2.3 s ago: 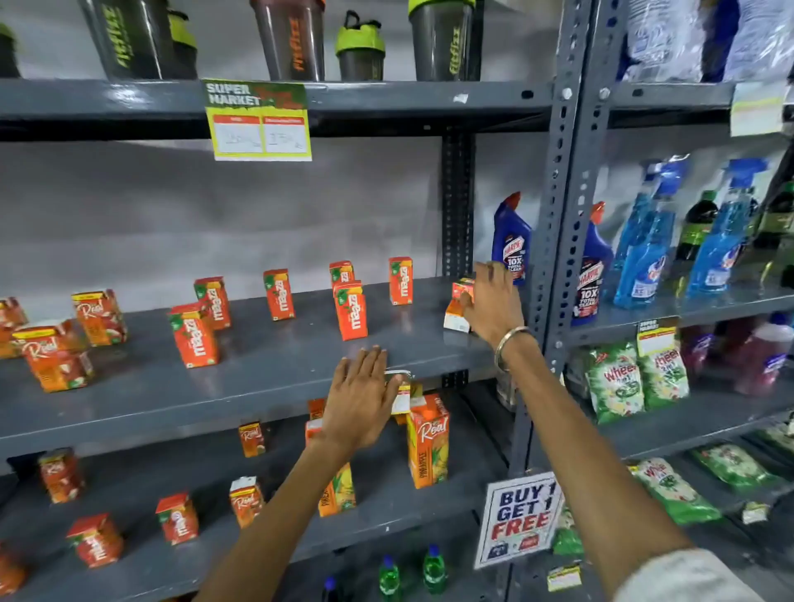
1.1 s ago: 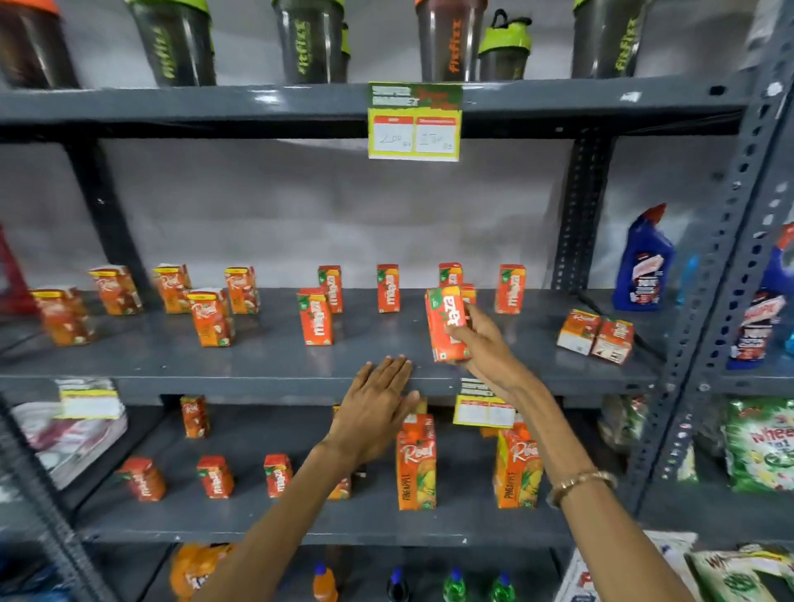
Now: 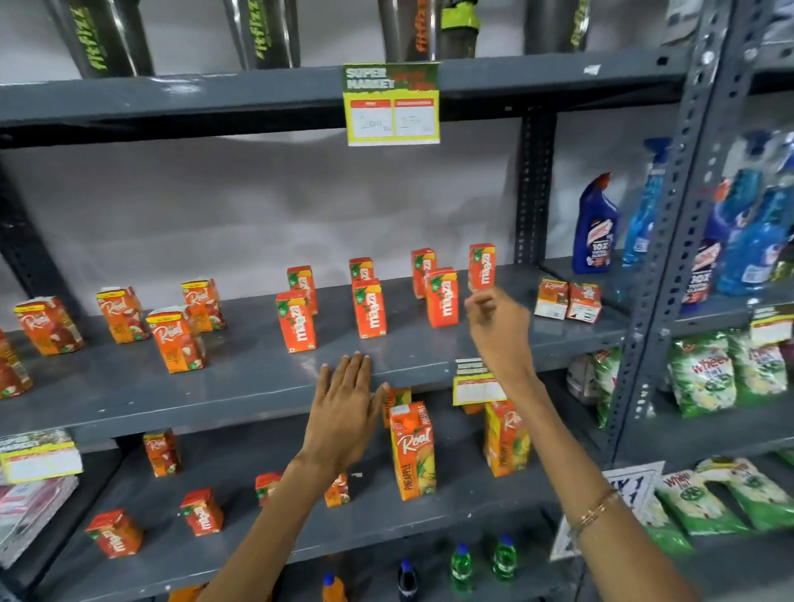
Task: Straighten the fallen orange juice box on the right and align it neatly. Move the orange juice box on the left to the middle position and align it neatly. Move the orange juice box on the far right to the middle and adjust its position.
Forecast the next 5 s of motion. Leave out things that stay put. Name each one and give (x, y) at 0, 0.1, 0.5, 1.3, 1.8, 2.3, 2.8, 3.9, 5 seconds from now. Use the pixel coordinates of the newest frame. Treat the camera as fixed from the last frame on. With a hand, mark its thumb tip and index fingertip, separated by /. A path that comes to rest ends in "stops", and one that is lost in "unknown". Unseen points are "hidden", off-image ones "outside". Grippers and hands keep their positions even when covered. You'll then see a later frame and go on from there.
small orange Real juice box: (552, 298) (552, 298) (551, 289) (518, 288) (408, 319) (123, 360) (92, 353) (85, 351) (85, 351)
small orange Maaza juice box: (584, 302) (584, 302) (584, 302) (584, 302) (584, 302) (584, 302) (584, 302) (584, 302) (567, 298)
left hand: (384, 388)/(366, 354) (412, 380)/(394, 350) (440, 369)/(422, 343) (434, 374)/(418, 341) (364, 400)/(354, 368) (84, 452)/(89, 412) (43, 442)/(56, 411) (270, 415)/(272, 384) (480, 356)/(467, 336)
right hand: (468, 303)/(469, 305) (514, 295)/(514, 304) (540, 300)/(560, 306) (503, 305)/(529, 291) (390, 338)/(415, 294) (106, 381)/(124, 340) (77, 364)/(98, 336) (322, 355)/(322, 357) (554, 299)/(562, 297)

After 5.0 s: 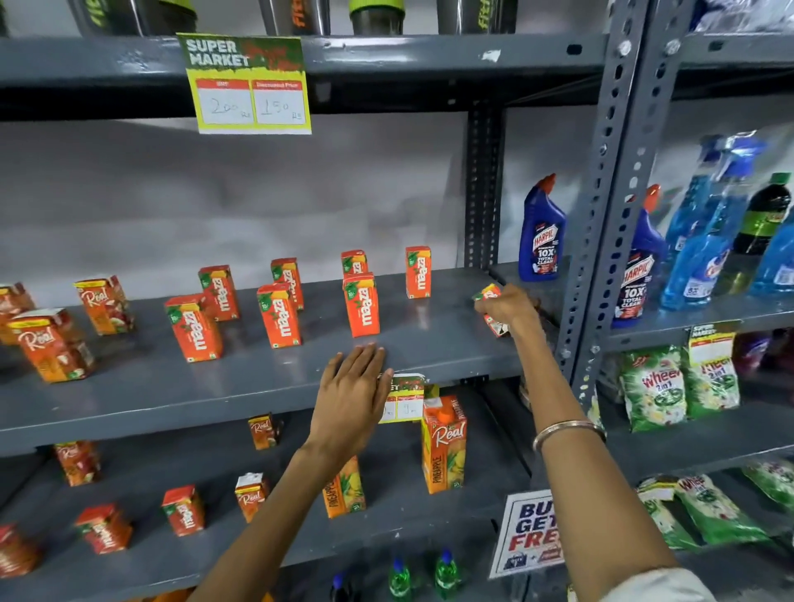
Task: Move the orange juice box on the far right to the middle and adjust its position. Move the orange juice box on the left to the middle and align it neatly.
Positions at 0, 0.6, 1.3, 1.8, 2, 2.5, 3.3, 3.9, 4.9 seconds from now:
small orange Maaza juice box: (493, 309) (428, 294) (429, 294) (428, 294) (434, 296) (430, 295) (430, 295) (430, 295) hidden
left hand: (386, 372)/(379, 348) (387, 372)/(380, 346) (432, 306)/(425, 293) (420, 299)/(432, 301) (427, 301)/(437, 303) (365, 339)/(369, 324) (268, 329)/(287, 332) (218, 348)/(221, 322) outside
right hand: (479, 310)/(489, 307) (424, 307)/(434, 281) (442, 313)/(437, 297) (435, 315)/(423, 303) (440, 317)/(431, 304) (424, 335)/(413, 307) (277, 334)/(274, 326) (264, 346)/(267, 309) outside

